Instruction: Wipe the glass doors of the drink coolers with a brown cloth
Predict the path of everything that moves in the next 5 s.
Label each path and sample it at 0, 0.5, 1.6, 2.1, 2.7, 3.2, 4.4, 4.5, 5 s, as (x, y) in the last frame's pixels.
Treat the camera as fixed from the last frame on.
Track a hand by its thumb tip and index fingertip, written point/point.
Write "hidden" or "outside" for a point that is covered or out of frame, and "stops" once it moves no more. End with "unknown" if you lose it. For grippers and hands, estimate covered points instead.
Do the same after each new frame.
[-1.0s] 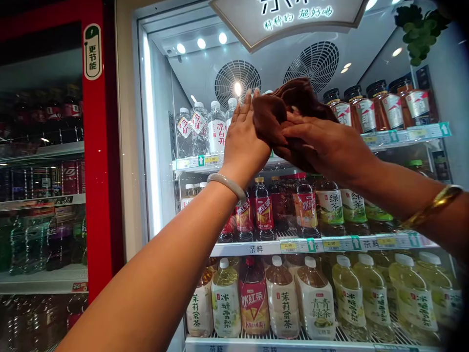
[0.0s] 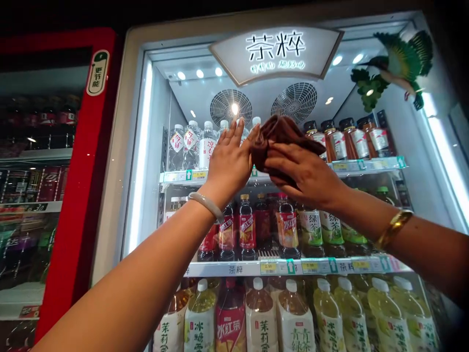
brown cloth: (284, 142) (332, 125) (394, 103) (406, 98) (397, 119) (369, 131) (143, 202) (142, 203) (132, 215)
glass door of the white drink cooler: (282, 235) (282, 235) (282, 235) (282, 235) (282, 235) (282, 235) (282, 235) (282, 235) (262, 280)
left hand: (251, 148)/(258, 124) (293, 127)/(292, 103) (348, 124)/(347, 98) (355, 127)/(350, 104) (355, 128)/(351, 105) (328, 126)/(324, 107) (118, 224)/(119, 201) (114, 227)/(114, 204) (115, 244)/(117, 229)
right hand: (279, 173)/(268, 159) (322, 157)/(313, 142) (361, 141)/(350, 126) (382, 133)/(371, 118) (385, 157)/(373, 135) (339, 166)/(331, 143) (125, 236)/(119, 217) (121, 237)/(122, 217) (110, 251)/(113, 230)

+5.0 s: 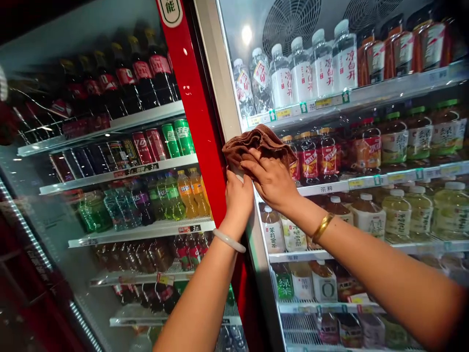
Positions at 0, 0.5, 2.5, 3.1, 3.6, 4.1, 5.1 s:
brown cloth: (257, 149) (256, 189) hidden hidden hidden hidden hidden
glass door of the white drink cooler: (352, 191) (354, 200) hidden hidden hidden hidden hidden
left hand: (244, 175)/(232, 168) (250, 218)/(246, 215) unknown
right hand: (251, 177)/(242, 164) (254, 215)/(242, 202) unknown

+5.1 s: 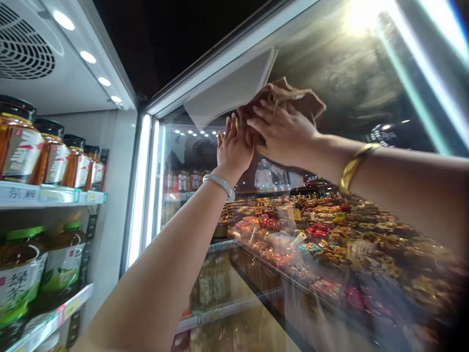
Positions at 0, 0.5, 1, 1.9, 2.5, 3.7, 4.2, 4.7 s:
brown cloth: (282, 108) (252, 113) (244, 105) (212, 138) (220, 143) (186, 172) (178, 185) (187, 191)
glass door of the white drink cooler: (293, 235) (260, 247) stops
left hand: (247, 134)/(246, 116) (221, 146)/(221, 129) (208, 154)/(207, 137) (188, 170)/(186, 155) (198, 172)/(194, 157) unknown
right hand: (258, 136)/(255, 113) (227, 144)/(226, 126) (217, 143)/(216, 125) (193, 166)/(190, 148) (207, 169)/(202, 153) (173, 190)/(172, 178) (168, 200)/(165, 193) (176, 211)/(170, 203)

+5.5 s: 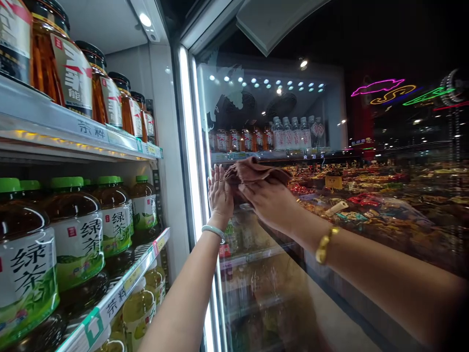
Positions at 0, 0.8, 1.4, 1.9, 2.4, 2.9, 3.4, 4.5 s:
brown cloth: (256, 177) (275, 181) (417, 181) (389, 190) outside (456, 233) outside outside
left hand: (227, 183)/(223, 166) (242, 184)/(235, 165) (263, 188)/(258, 166) (284, 203)/(275, 178) (310, 222)/(306, 196) (347, 246)/(344, 216) (392, 264)/(401, 231) outside
right hand: (250, 199)/(239, 187) (268, 204)/(260, 189) (334, 208)/(335, 181) (333, 221)/(330, 194) (384, 236)/(389, 205) (397, 263)/(392, 232) (468, 296)/(464, 259) outside

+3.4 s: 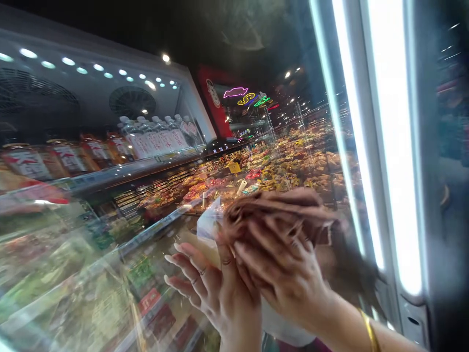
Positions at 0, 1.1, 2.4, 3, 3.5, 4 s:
brown cloth: (280, 220) (355, 271) (331, 279) (330, 301) (304, 308) (288, 303)
left hand: (234, 258)/(216, 238) (285, 274)/(279, 249) (294, 308)/(286, 281) (258, 308)/(246, 290) (240, 322)/(228, 302) (219, 328)/(202, 310)
right hand: (264, 260)/(250, 240) (326, 289)/(320, 281) (309, 310)/(297, 305) (304, 319)/(294, 318) (279, 334)/(266, 332) (264, 334)/(245, 333)

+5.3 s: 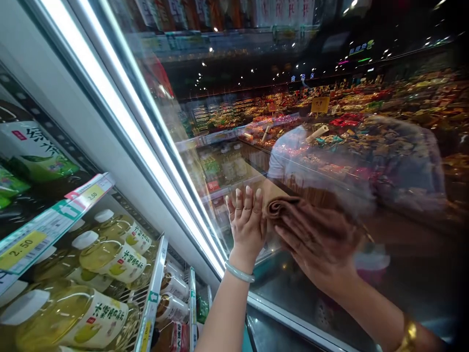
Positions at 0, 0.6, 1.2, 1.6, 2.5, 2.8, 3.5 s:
brown cloth: hidden (318, 195) (298, 201) (256, 209) (243, 224) (237, 229) (219, 213)
left hand: (263, 211)/(259, 192) (260, 225)/(251, 200) (309, 216)/(273, 184) (255, 214)/(242, 196) (250, 220)/(240, 204) (242, 219)/(228, 205) (231, 215)/(221, 202)

